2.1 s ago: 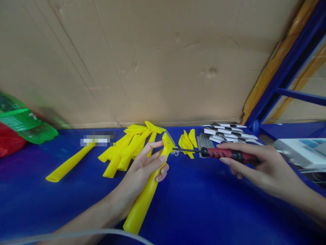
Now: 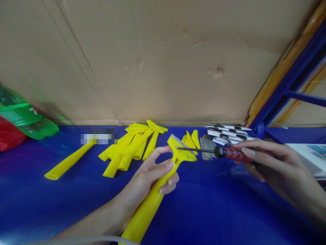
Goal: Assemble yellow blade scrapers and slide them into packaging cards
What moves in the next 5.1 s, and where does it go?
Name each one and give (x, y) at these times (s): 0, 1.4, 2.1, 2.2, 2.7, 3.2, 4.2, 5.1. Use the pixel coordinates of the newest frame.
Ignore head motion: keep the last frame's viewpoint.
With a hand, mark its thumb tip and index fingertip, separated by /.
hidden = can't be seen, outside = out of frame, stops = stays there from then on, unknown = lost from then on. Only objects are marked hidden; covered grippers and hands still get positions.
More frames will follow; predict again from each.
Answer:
red and black screwdriver: (232, 154) (233, 157) (229, 149) (231, 149) (230, 150) (228, 148) (229, 151) (224, 148)
left hand: (179, 161)/(172, 152) (176, 155)/(168, 147) (178, 156)/(169, 147) (178, 156)/(170, 147) (179, 158)/(169, 147) (179, 157)/(169, 146) (178, 155)/(170, 146) (177, 155)/(168, 144)
right hand: (239, 148)/(233, 147) (245, 161)/(241, 154) (240, 154)/(243, 139) (241, 151)/(241, 139) (250, 146)/(240, 140) (245, 154)/(246, 141) (251, 144)/(241, 143) (243, 151)/(238, 140)

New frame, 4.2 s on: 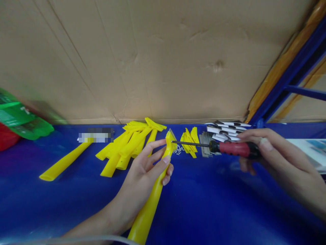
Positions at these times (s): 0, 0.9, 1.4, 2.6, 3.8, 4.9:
right hand: (252, 140)/(242, 139) (244, 148)/(239, 137) (242, 149)/(238, 143) (246, 147)/(245, 141) (248, 151)/(248, 137) (250, 140)/(242, 146)

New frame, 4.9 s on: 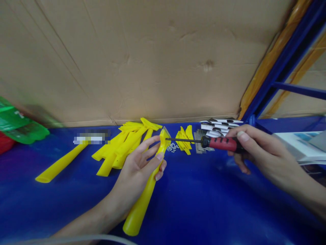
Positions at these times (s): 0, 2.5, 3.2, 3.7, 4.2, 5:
yellow blade scraper: (148, 184) (153, 158) (158, 156) (138, 168) (142, 168) (180, 153)
red and black screwdriver: (218, 143) (222, 144) (216, 145) (207, 171) stops
left hand: (171, 150)/(162, 138) (162, 157)/(165, 140) (162, 160)/(172, 154) (151, 139)/(151, 130) (160, 142)/(154, 131) (206, 135)/(195, 128)
right hand: (234, 134)/(229, 140) (224, 146)/(218, 143) (203, 145)/(199, 138) (197, 172)/(202, 174) (210, 187)/(187, 158) (222, 116)/(213, 115)

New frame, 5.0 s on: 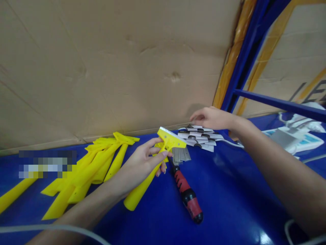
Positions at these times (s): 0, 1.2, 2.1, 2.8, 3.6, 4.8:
yellow blade scraper: (150, 174) (116, 190) (89, 158) (94, 153) (107, 153) (141, 172)
black and white packaging card: hidden (173, 134) (148, 168) (110, 182) (140, 159) (132, 167)
left hand: (175, 151)/(168, 142) (145, 166)/(145, 156) (97, 141)/(97, 132) (102, 138)/(97, 131) (114, 144)/(113, 143) (139, 158)/(139, 157)
right hand: (196, 125)/(189, 123) (180, 130)/(164, 112) (161, 162)/(153, 145) (132, 177)/(135, 150) (145, 154)/(154, 140) (136, 166)/(145, 144)

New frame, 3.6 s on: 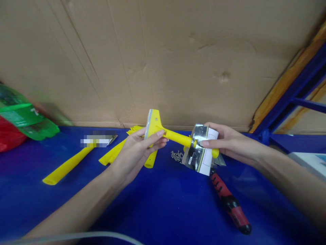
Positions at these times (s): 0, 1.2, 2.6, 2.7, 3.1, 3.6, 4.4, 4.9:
yellow blade scraper: (177, 137) (211, 161) (188, 155) (184, 153) (134, 159) (72, 148) (82, 153) (75, 162)
black and white packaging card: (200, 150) (195, 155) (202, 132) (201, 130) (173, 132) (110, 131) (107, 137) (102, 135)
left hand: (165, 131)/(164, 131) (191, 149)/(188, 148) (193, 167)/(188, 139) (191, 160)/(187, 137) (149, 163)/(158, 133) (86, 150)/(99, 136) (89, 156)/(108, 141) (134, 138)/(139, 136)
right hand: (197, 146)/(200, 136) (189, 156)/(193, 137) (205, 127)/(208, 120) (202, 123)/(206, 118) (168, 122)/(175, 112) (110, 127)/(105, 126) (114, 148)/(113, 150) (167, 144)/(166, 148)

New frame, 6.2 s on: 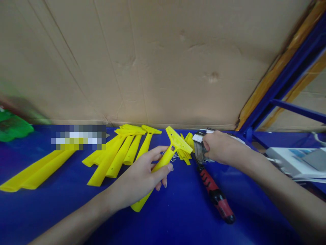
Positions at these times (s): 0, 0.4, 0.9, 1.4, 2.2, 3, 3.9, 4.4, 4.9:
yellow scraper handle: (160, 167) (163, 169) (163, 167) (161, 167) (156, 161) (158, 162) (160, 163) (161, 161) (162, 163)
metal scraper blade: hidden hidden hidden (208, 142) (183, 147) (195, 141) (184, 155) (187, 156) (188, 158)
left hand: (174, 165)/(172, 149) (178, 168)/(174, 152) (180, 168)/(175, 151) (177, 164)/(172, 148) (169, 161)/(170, 148) (168, 163)/(169, 138) (167, 166)/(181, 151) (160, 166)/(181, 158) (153, 166)/(186, 166)
right hand: (211, 151)/(207, 153) (208, 152)/(204, 150) (207, 152)/(202, 145) (220, 155)/(215, 153) (180, 159)/(186, 153) (189, 146)/(195, 149) (178, 161)/(177, 142) (180, 165)/(184, 157) (180, 166)/(187, 161)

